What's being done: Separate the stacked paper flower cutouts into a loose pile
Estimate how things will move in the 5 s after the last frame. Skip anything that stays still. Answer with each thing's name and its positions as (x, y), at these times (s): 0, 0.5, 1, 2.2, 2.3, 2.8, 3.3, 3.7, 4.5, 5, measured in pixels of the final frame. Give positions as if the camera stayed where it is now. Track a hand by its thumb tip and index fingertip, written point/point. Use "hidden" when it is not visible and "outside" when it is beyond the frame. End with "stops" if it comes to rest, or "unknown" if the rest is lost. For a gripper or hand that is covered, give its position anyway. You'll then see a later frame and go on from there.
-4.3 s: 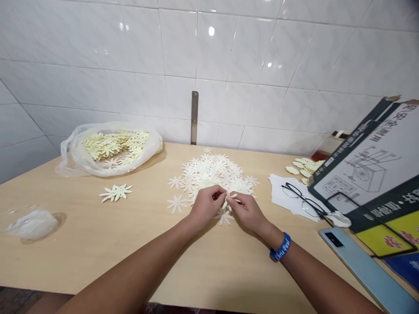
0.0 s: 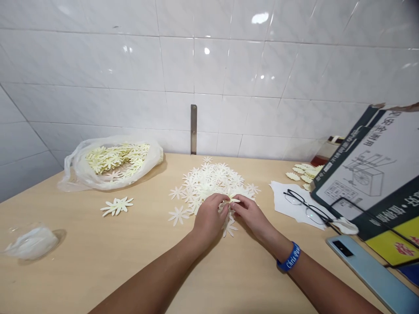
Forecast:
left hand: (226, 205)/(231, 203) (223, 203)/(228, 205) (207, 190)/(208, 190) (226, 200)/(226, 204) (224, 196)/(223, 200) (209, 190)/(207, 183) (231, 201)/(227, 195) (226, 198)/(222, 205) (225, 195)/(221, 197) (227, 198)/(226, 200)

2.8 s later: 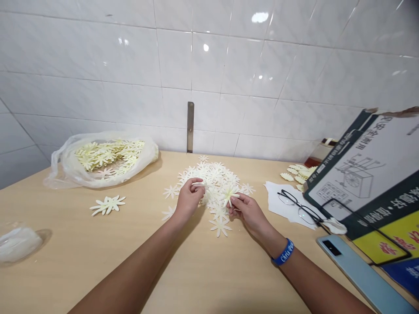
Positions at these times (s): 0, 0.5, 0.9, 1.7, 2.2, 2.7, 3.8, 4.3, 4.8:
stack of pale yellow paper flowers: (228, 194) (224, 198) (223, 203) (226, 195) (232, 202) (237, 198) (240, 199) (241, 199) (244, 196)
left hand: (204, 189)/(202, 182) (226, 200)/(222, 194) (221, 198)/(216, 205) (220, 195)/(216, 197) (222, 198)/(221, 200) (219, 198)/(214, 195) (223, 196)/(221, 191) (216, 191)/(210, 195) (210, 190)/(207, 188)
right hand: (229, 196)/(231, 205) (225, 201)/(228, 209) (224, 203)/(226, 209) (228, 199)/(229, 201) (225, 203)/(225, 204) (232, 207)/(236, 206) (228, 197)/(237, 205) (229, 197)/(237, 203) (233, 193)/(244, 202)

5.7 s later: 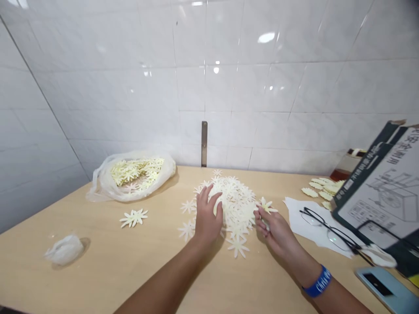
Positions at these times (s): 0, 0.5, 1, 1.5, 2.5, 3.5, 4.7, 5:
stack of pale yellow paper flowers: (265, 207) (246, 219) (239, 215) (235, 218) (240, 219) (241, 219) (239, 221) (240, 217)
left hand: (218, 202)/(223, 195) (242, 219)/(240, 220) (242, 218)/(238, 215) (235, 214)/(230, 225) (243, 222)/(244, 219) (227, 206)/(225, 212) (240, 215)/(237, 219) (239, 213)/(235, 217)
right hand: (256, 205)/(260, 213) (239, 219)/(240, 218) (239, 217)/(241, 227) (237, 219)/(241, 229) (243, 216)/(246, 226) (242, 215)/(246, 226) (240, 217)/(244, 229) (243, 214)/(249, 228)

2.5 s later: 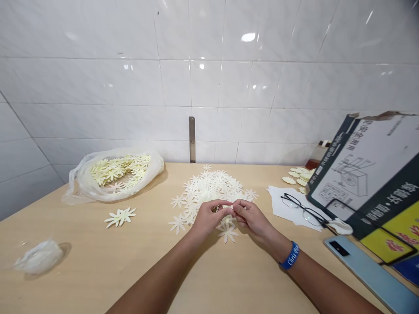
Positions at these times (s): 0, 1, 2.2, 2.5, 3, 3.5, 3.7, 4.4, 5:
stack of pale yellow paper flowers: (230, 208) (231, 208) (229, 210) (230, 207) (238, 200) hidden hidden hidden hidden
left hand: (232, 210)/(233, 208) (217, 198)/(215, 204) (230, 204)/(227, 209) (229, 203)/(225, 207) (221, 198)/(219, 203) (216, 195)/(215, 193) (222, 198)/(218, 201) (226, 203)/(223, 201) (220, 199)/(220, 195)
right hand: (232, 205)/(235, 214) (231, 205)/(235, 214) (229, 207)/(234, 217) (232, 204)/(238, 216) (240, 197)/(240, 202) (242, 195)/(241, 198) (241, 195)/(240, 199) (242, 194)/(245, 193) (242, 195)/(243, 197)

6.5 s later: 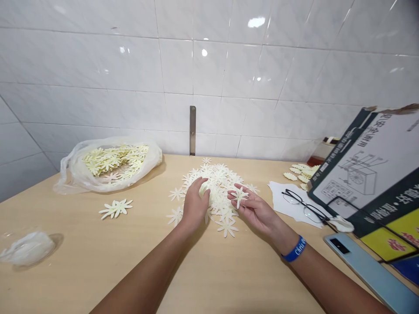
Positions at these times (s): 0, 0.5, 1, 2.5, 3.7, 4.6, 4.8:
stack of pale yellow paper flowers: (239, 195) (231, 204) (232, 203) hidden hidden hidden hidden
stack of pale yellow paper flowers: (112, 209) (112, 209) (112, 209) (100, 217) (185, 238) stops
left hand: (209, 190)/(210, 181) (233, 206)/(230, 203) (223, 192)/(219, 195) (101, 218)/(111, 208) (183, 249)/(183, 252) (181, 247)/(180, 250) (178, 243)/(176, 248)
right hand: (239, 203)/(238, 186) (230, 203)/(230, 209) (233, 199)/(238, 209) (182, 264)/(173, 270) (183, 244)/(188, 252) stops

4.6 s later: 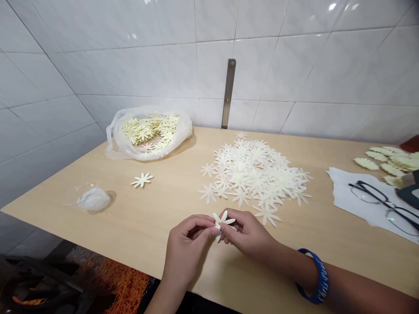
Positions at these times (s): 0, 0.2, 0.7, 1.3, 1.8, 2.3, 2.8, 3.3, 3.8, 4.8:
stack of pale yellow paper flowers: (222, 223) (221, 221) (222, 224) (219, 223) (221, 221) (217, 222) (209, 216) (218, 219) (222, 208) (216, 216)
left hand: (217, 228)/(215, 229) (213, 223)/(210, 226) (218, 228)/(218, 234) (214, 223)/(211, 217) (209, 220)/(212, 218) (212, 222)/(209, 210) (208, 217)/(200, 215) (218, 226)/(222, 226) (190, 180)/(191, 185) (209, 219)/(213, 214)
right hand: (216, 224)/(222, 232) (216, 223)/(222, 231) (217, 224)/(221, 233) (217, 223)/(221, 233) (223, 220)/(222, 226) (223, 219)/(217, 207) (217, 221)/(218, 231) (216, 222)/(222, 232) (223, 209)/(225, 225) (217, 222)/(218, 230)

